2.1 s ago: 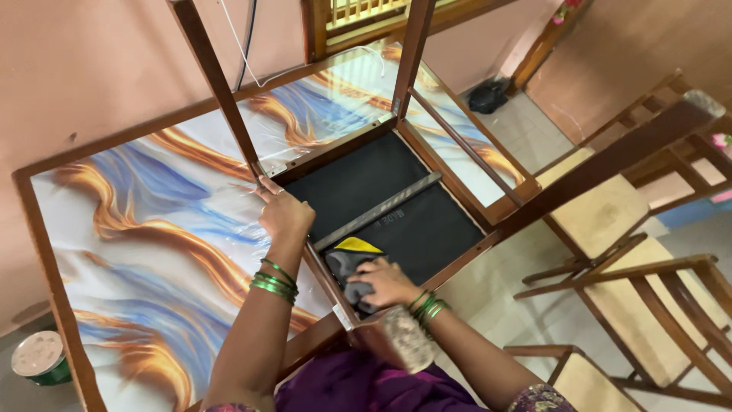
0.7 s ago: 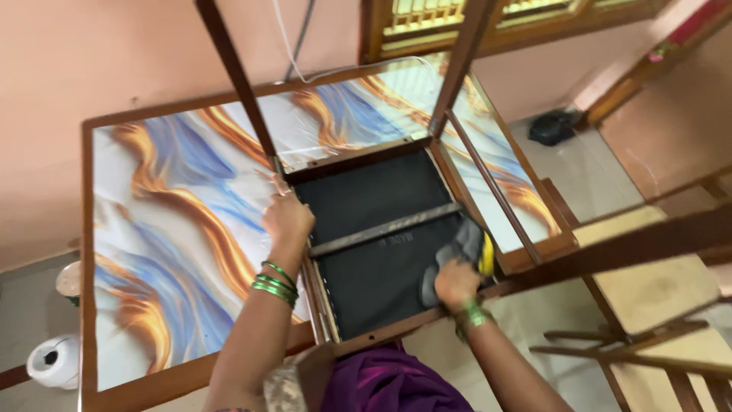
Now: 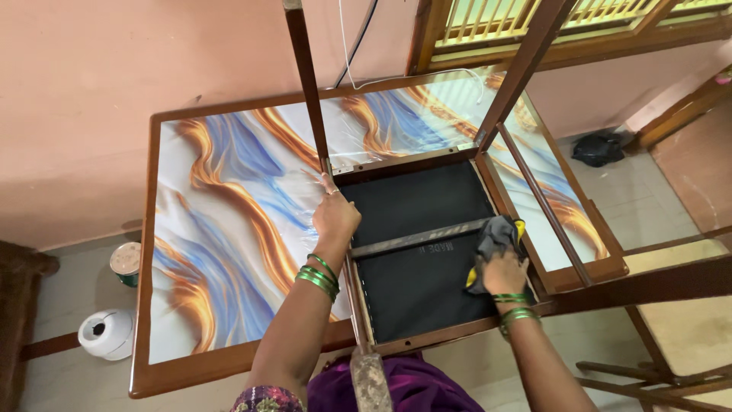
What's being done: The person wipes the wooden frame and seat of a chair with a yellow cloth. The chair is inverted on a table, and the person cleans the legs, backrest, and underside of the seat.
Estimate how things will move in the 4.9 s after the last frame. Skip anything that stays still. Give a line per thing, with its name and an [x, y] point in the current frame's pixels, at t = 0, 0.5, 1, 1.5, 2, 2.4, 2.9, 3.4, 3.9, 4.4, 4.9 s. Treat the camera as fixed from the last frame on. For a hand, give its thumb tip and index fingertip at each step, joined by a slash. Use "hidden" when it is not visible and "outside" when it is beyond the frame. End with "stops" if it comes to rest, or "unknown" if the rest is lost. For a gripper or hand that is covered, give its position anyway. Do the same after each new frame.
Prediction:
grey and yellow cloth: [496, 243] [404, 263] [399, 285] [472, 270] [480, 202] [366, 225] [472, 187] [353, 194] [444, 168] [378, 205] [362, 197]
left hand: [352, 205]/[319, 175] [351, 212]/[321, 174] [353, 210]/[322, 175] [352, 209]/[321, 175] [352, 208]/[319, 175] [348, 211]/[321, 174] [352, 205]/[327, 170] [363, 197]/[325, 172] [362, 192]/[325, 173] [355, 194]/[323, 172] [356, 194]/[324, 171]
right hand: [479, 253]/[496, 247] [416, 299]/[418, 277] [385, 321]/[390, 304] [440, 289]/[462, 277] [467, 226]/[479, 201] [365, 263]/[362, 259] [470, 201]/[485, 194] [355, 221]/[353, 207] [432, 189]/[436, 184] [406, 220]/[401, 218] [366, 228]/[368, 224]

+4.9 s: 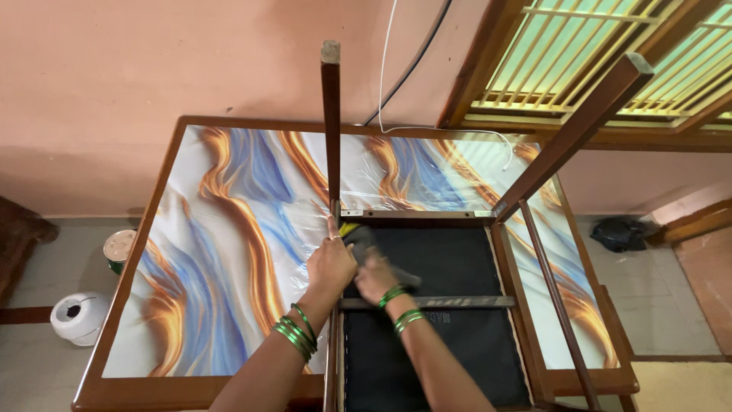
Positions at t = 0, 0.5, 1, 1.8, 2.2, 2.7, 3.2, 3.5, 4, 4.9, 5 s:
grey and yellow cloth: [361, 243] [453, 235] [348, 223] [319, 200] [349, 327] [352, 373] [325, 340] [330, 230] [345, 354] [320, 214] [323, 227]
left hand: [352, 246]/[324, 215] [347, 247]/[322, 215] [355, 244]/[328, 214] [356, 247]/[329, 215] [359, 247]/[327, 217] [304, 275]/[323, 275] [256, 321]/[275, 321] [280, 327]/[292, 328] [300, 295]/[297, 285] [303, 304]/[293, 277] [302, 299]/[293, 273]
right hand: [358, 277]/[362, 273] [443, 252]/[468, 247] [332, 265]/[336, 239] [332, 267]/[341, 234] [357, 383]/[345, 367] [356, 397]/[349, 370] [309, 339]/[343, 326] [324, 224]/[344, 219] [338, 344]/[351, 330] [319, 213]/[335, 207] [319, 227]/[336, 220]

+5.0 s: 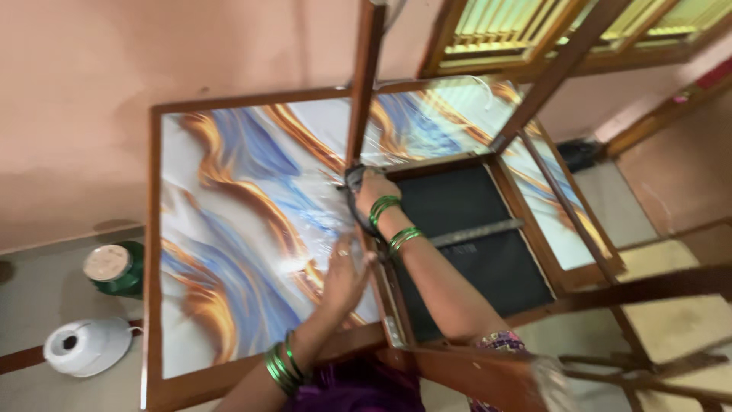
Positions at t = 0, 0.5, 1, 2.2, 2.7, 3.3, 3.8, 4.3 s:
grey and yellow cloth: [357, 188] [392, 266] [520, 255] [511, 241] [407, 273] [407, 260] [537, 270] [454, 283]
left hand: [373, 253]/[351, 234] [396, 217]/[359, 193] [393, 235]/[357, 199] stops
right hand: [354, 189]/[367, 179] [405, 308]/[384, 285] [509, 283]/[508, 278] [489, 271]/[493, 243] [407, 305]/[397, 291] [397, 318]/[385, 296] [509, 289]/[513, 291] [497, 263]/[490, 254]

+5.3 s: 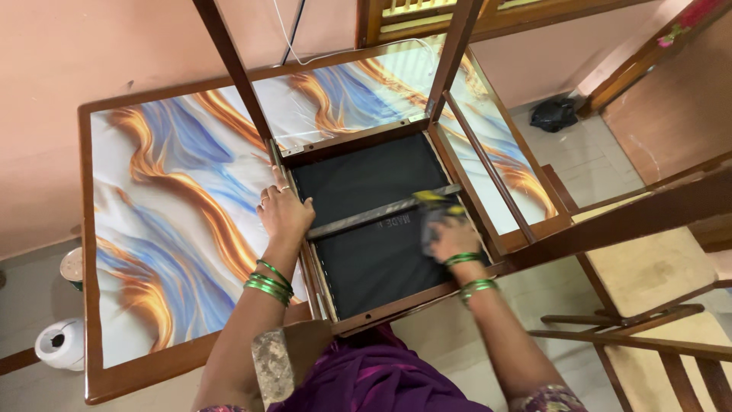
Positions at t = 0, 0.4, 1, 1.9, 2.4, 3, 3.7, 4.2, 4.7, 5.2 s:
grey and yellow cloth: [438, 215] [353, 263] [420, 212] [383, 256] [426, 167] [355, 169] [367, 154] [357, 165] [356, 181] [412, 190]
right hand: [434, 247]/[436, 226] [347, 308]/[347, 288] [400, 241]/[408, 228] [385, 288]/[380, 283] [433, 191]/[429, 174] [369, 190]/[371, 181] [353, 173]/[361, 160] [373, 184]/[368, 174] [360, 204]/[357, 202] [423, 186]/[419, 185]

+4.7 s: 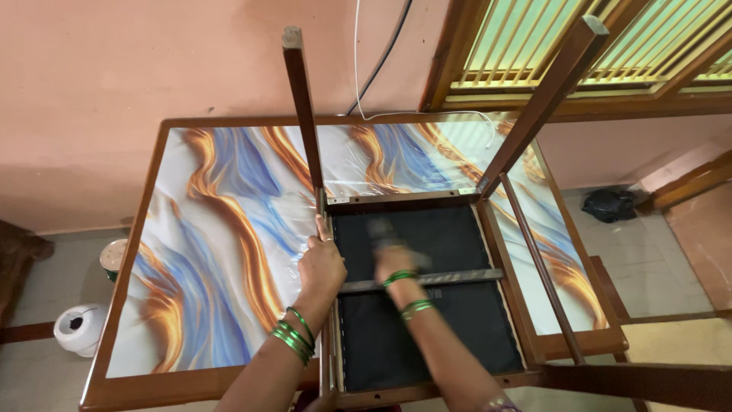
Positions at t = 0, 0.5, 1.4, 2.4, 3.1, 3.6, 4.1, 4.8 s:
grey and yellow cloth: [389, 238] [445, 260] [464, 213] [469, 212] [356, 253] [473, 238] [467, 208] [454, 192]
right hand: [388, 263]/[386, 260] [458, 258]/[453, 255] [449, 220]/[464, 215] [454, 228]/[463, 216] [373, 272]/[360, 261] [450, 251]/[467, 246] [453, 232]/[458, 216] [460, 199]/[457, 189]

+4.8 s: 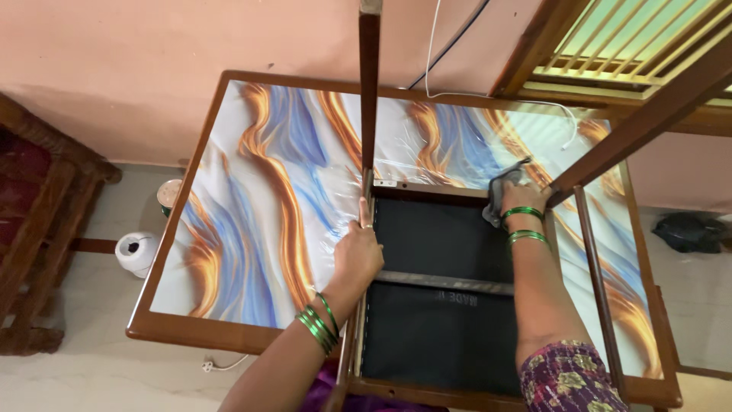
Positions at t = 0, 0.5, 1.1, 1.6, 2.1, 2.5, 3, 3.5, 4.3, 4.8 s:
grey and yellow cloth: [503, 192] [384, 178] [512, 188] [388, 178] [505, 192] [403, 213] [401, 216] [400, 232] outside outside
left hand: [380, 247]/[354, 200] [381, 247]/[357, 200] [382, 245]/[355, 198] [381, 246]/[356, 198] [381, 246]/[355, 200] [379, 245]/[355, 198] [370, 243]/[351, 196] [367, 248]/[342, 199] [353, 249]/[333, 198] [359, 246]/[328, 200]
right hand: [508, 201]/[508, 189] [394, 203]/[388, 181] [509, 194]/[511, 190] [395, 202]/[392, 178] [500, 211]/[507, 183] [390, 250]/[386, 234] [402, 252]/[407, 219] [398, 277]/[399, 253] outside outside

